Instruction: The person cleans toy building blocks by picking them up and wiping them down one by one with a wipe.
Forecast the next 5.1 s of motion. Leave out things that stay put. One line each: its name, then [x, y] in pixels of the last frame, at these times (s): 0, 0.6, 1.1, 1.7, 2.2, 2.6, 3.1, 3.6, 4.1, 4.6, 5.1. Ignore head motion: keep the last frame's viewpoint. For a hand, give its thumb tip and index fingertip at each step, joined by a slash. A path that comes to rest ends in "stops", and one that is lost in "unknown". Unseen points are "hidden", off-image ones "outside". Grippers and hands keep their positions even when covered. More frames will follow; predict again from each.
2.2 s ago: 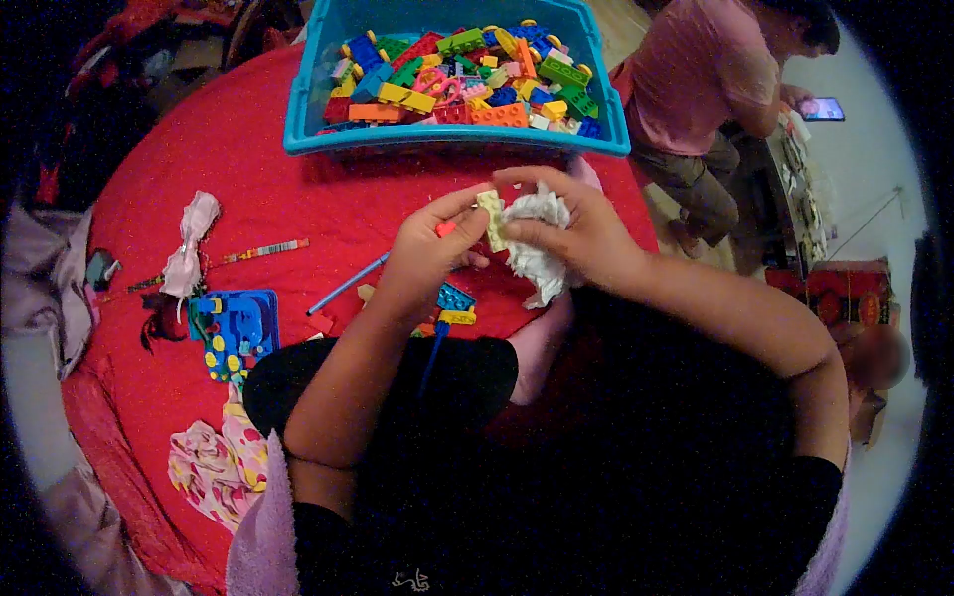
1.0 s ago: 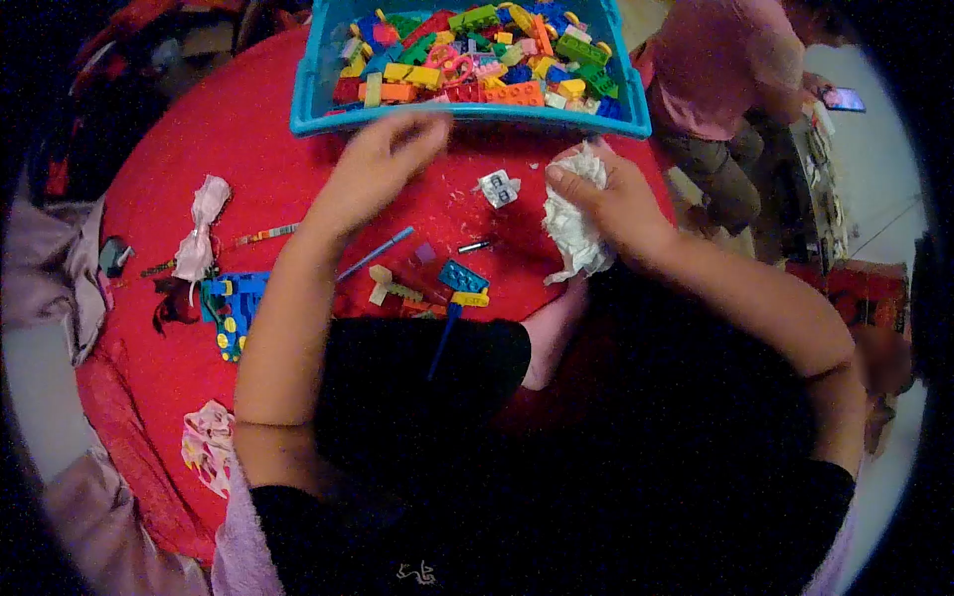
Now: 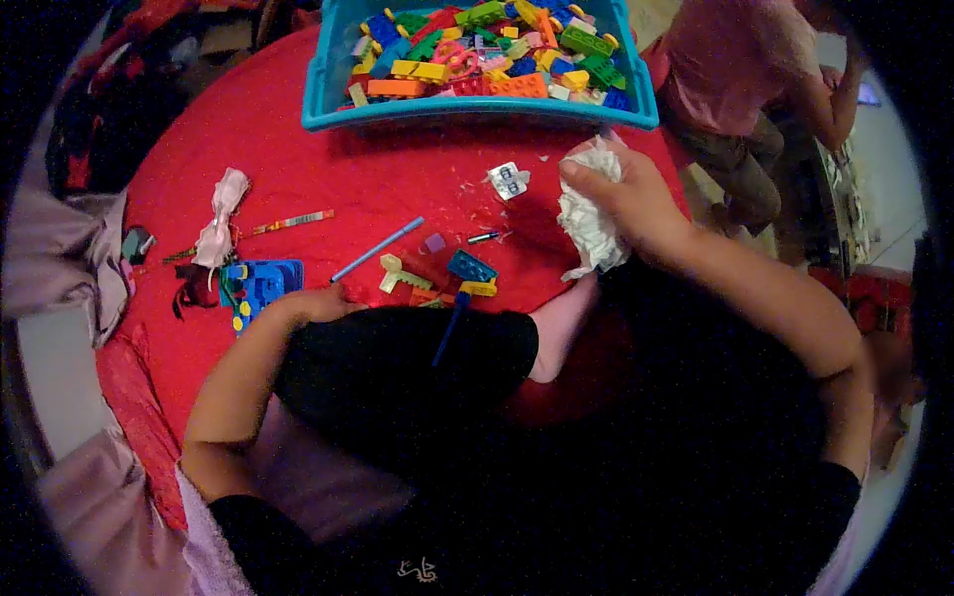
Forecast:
crumpled white wipe: [592, 212] [592, 215] [582, 207] [561, 208] [513, 222] [506, 223] [529, 237] [550, 230] [566, 188] [564, 209] [517, 246]
short light green brick: hidden [456, 305] [484, 255] [485, 241] [489, 239] [493, 238] [500, 236] [509, 225] hidden hidden hidden
large orange brick: hidden hidden [481, 263] [481, 263] [481, 263] [481, 263] [481, 263] [481, 263] [481, 263] [496, 236] [503, 262]
large blue brick: [471, 268] [501, 261] stops
blue toy rod with yellow crank: [458, 307] [480, 311] [500, 292] stops
long light green brick: [414, 280] [463, 272] [468, 215] stops
small pale yellow brick: [389, 282] [429, 201] [420, 200] stops
small white curved block: [391, 262] [426, 219] stops
long translucent red toy: [428, 268] [459, 236] [470, 187] stops
small purple block: [435, 243] [481, 221] hidden hidden hidden hidden hidden hidden hidden hidden hidden
left hand: [367, 309]/[354, 311] [449, 296]/[446, 273] [455, 255]/[457, 222] [472, 249]/[473, 231] [497, 234]/[508, 234] unknown
right hand: [564, 167]/[569, 163] [565, 170]/[566, 172] [558, 167]/[560, 160] [541, 186]/[542, 167] [509, 222]/[485, 197] [499, 220]/[481, 198] [516, 226]/[505, 211] [523, 207]/[523, 207] [546, 137]/[553, 128] [547, 186]/[552, 169] [530, 250]/[499, 235]

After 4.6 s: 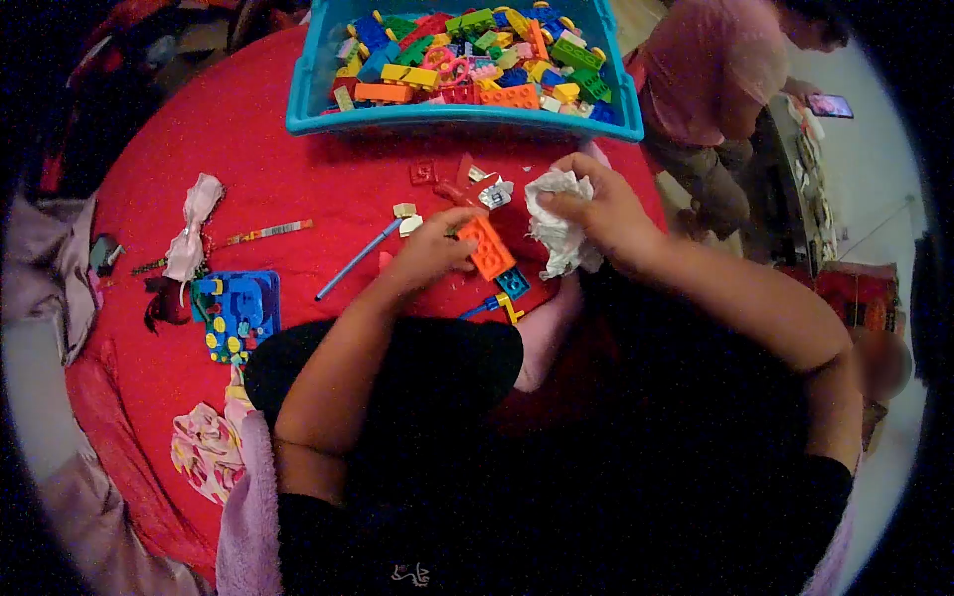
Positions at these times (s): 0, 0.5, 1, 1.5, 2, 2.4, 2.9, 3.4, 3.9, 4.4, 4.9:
crumpled white wipe: [559, 221] [518, 258] [523, 232] [524, 245] [519, 250] [512, 266] [526, 220] [530, 283] [564, 304] [551, 225] [555, 192]
large orange brick: [486, 247] [502, 274] [485, 246] [483, 244] [480, 238] [475, 237] [474, 232] [477, 240] [475, 227] [536, 50] [495, 36]
large blue brick: [513, 283] [513, 283] [513, 283] [513, 283] [513, 283] [513, 283] [513, 283] [513, 283] [513, 283] [513, 283] [508, 224]
left hand: [475, 252]/[481, 220] [497, 234]/[519, 222] [471, 219]/[498, 205] [467, 218]/[495, 198] [460, 213]/[487, 191] [457, 213]/[481, 191] [452, 209]/[475, 189] [460, 216]/[484, 200] [447, 205]/[465, 185] [484, 255]/[494, 233] [507, 236]/[500, 213]
right hand: [544, 198]/[547, 181] [530, 262]/[501, 247] [523, 227]/[508, 203] [528, 242]/[512, 223] [534, 256]/[506, 238] [530, 272]/[495, 259] [537, 232]/[518, 211] [523, 285]/[503, 276] [503, 242]/[503, 248] [548, 169]/[540, 166] [564, 168]/[565, 150]

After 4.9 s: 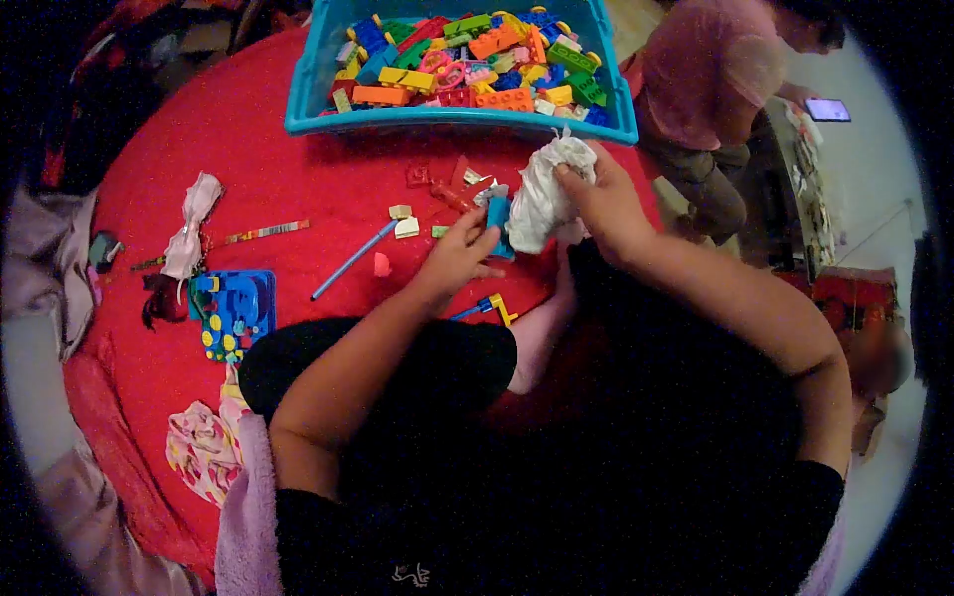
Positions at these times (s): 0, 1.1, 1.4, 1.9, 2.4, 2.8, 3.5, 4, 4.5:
crumpled white wipe: [549, 194] [537, 222] [504, 216] [536, 247] [510, 223] [506, 238] [534, 214] [519, 239] [501, 240]
large blue brick: [499, 223] [472, 201] [479, 214] [472, 209] [463, 201] [459, 200] [462, 201] [468, 207] [463, 196]
left hand: [501, 237]/[494, 215] [481, 219]/[465, 173] [488, 230]/[474, 176] [475, 224]/[464, 181] [478, 228]/[461, 171] [470, 222]/[455, 171] [453, 206]/[468, 174] [454, 210]/[480, 186] [472, 216]/[480, 192]
right hand: [557, 170]/[559, 152] [542, 207]/[521, 181] [529, 225]/[495, 202] [540, 209]/[512, 192] [524, 227]/[492, 211] [525, 242]/[488, 231] [549, 196]/[525, 173] [533, 234]/[506, 218] [520, 257]/[481, 232]

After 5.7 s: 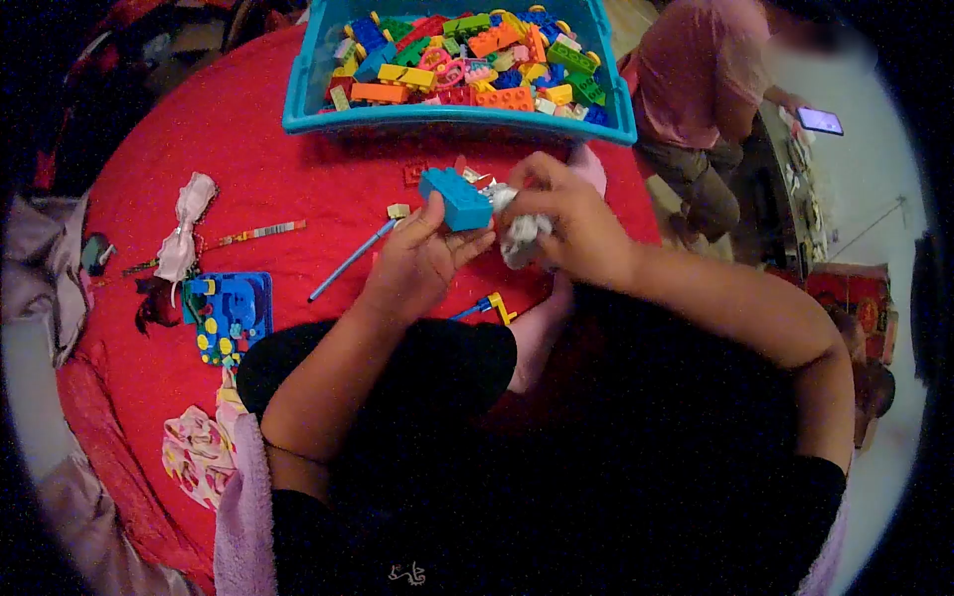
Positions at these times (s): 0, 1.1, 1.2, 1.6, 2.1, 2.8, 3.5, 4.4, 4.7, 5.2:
crumpled white wipe: [520, 231] [545, 188] [542, 196] [520, 235] [545, 181] [559, 193] [531, 189] [504, 192] [502, 231] [528, 187]
large blue brick: [455, 200] [484, 72] stops
blue toy rod with yellow crank: [481, 305] [486, 306] [488, 301] [482, 292] [498, 239] [427, 100] stops
long light green brick: hidden [450, 231] [450, 231] [450, 231] [450, 231] [450, 231] [489, 219] [484, 233] [480, 256] [485, 227]
left hand: [441, 196]/[465, 186] [477, 316]/[463, 301] [474, 312]/[465, 297] [508, 267]/[509, 253] [493, 258]/[492, 245] [420, 184]/[417, 172] [508, 242]/[505, 221] [502, 260]/[508, 225] [500, 263]/[491, 209] [509, 263]/[489, 197]
right hand: [534, 231]/[501, 214] [553, 176]/[544, 148] [558, 181]/[545, 154] [534, 259]/[508, 245] [543, 190]/[526, 172] [564, 158]/[560, 153] [545, 231]/[528, 194] [525, 241]/[502, 210] [523, 277]/[484, 260] [534, 216]/[535, 176]

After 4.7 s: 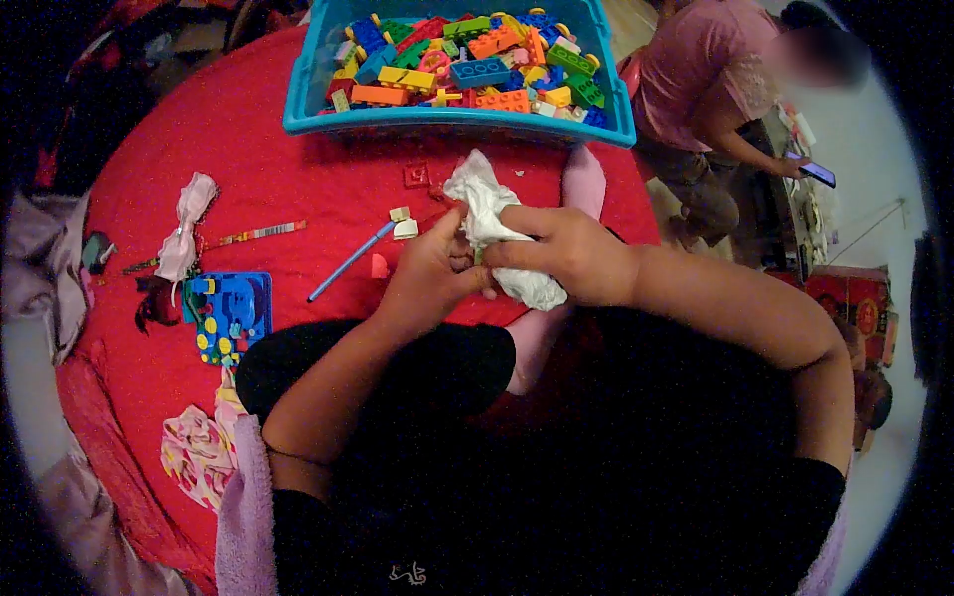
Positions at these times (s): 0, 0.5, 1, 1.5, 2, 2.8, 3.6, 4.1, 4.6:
crumpled white wipe: [499, 231] [525, 187] [523, 220] [489, 219] [498, 215] [540, 242] [565, 201] [525, 227] [540, 261]
long light green brick: [479, 256] [484, 227] [493, 242] [479, 241] [466, 241] [489, 195] [525, 79] stops
small black and silver stick: [465, 251] [465, 251] [465, 251] [465, 251] [465, 251] [465, 251] [465, 251] [479, 246] [493, 241]
left hand: [498, 263]/[489, 210] [507, 263]/[487, 198] [512, 281]/[497, 206] [481, 261]/[479, 245] [488, 253]/[485, 241] [474, 233]/[474, 224] [453, 256]/[452, 247] [514, 253]/[523, 241] [473, 222]/[487, 242]
right hand: [520, 277]/[481, 260] [532, 216]/[532, 176] [529, 241]/[503, 216] [502, 269]/[476, 245] [521, 261]/[495, 231] [509, 237]/[501, 223] [552, 176]/[549, 165] [519, 251]/[510, 224] [518, 254]/[509, 247]

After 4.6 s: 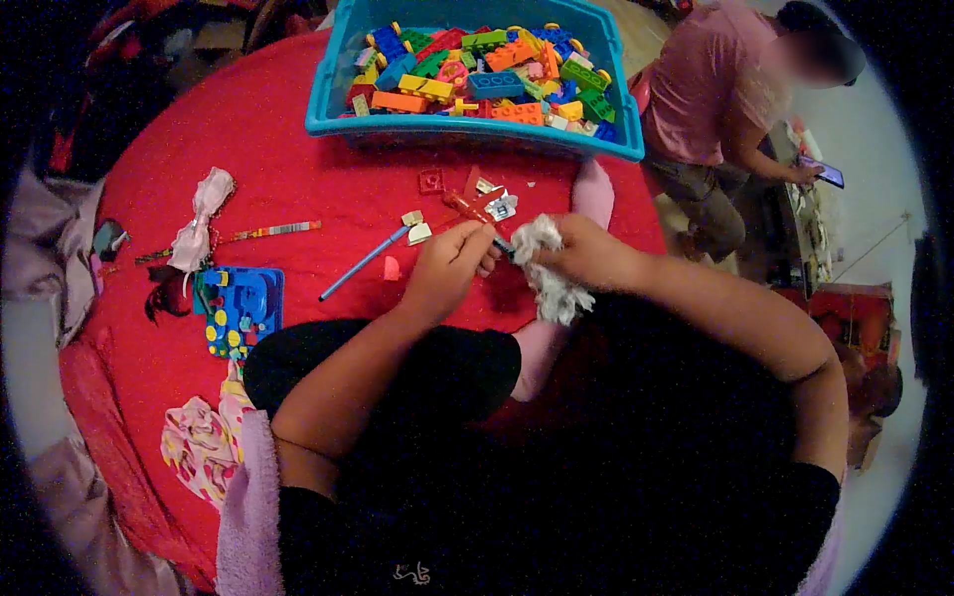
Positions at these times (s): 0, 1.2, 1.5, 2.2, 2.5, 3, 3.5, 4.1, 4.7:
crumpled white wipe: [549, 268] [574, 207] [545, 224] [531, 256] [573, 169] [567, 221] [532, 244] stops
light blue pen: [364, 262] [392, 243] [486, 240] [499, 201] [573, 101] [554, 69] stops
small pale yellow brick: [411, 218] [411, 218] [411, 218] [411, 218] [429, 212] [464, 203] [490, 243] [495, 242] [486, 230]
left hand: [486, 228]/[498, 247] [372, 263]/[367, 260] [492, 250]/[488, 262] [522, 289]/[513, 310] [425, 237]/[420, 223] [464, 219]/[457, 203] [496, 258]/[485, 233] [502, 259]/[495, 232] [496, 246]/[485, 222]
right hand: [528, 260]/[519, 253] [561, 188]/[561, 176] [546, 210]/[530, 191] [507, 253]/[499, 248] [561, 149]/[547, 153] [554, 196]/[545, 187] [525, 254]/[512, 232] [526, 243]/[518, 215] [526, 245]/[515, 217]

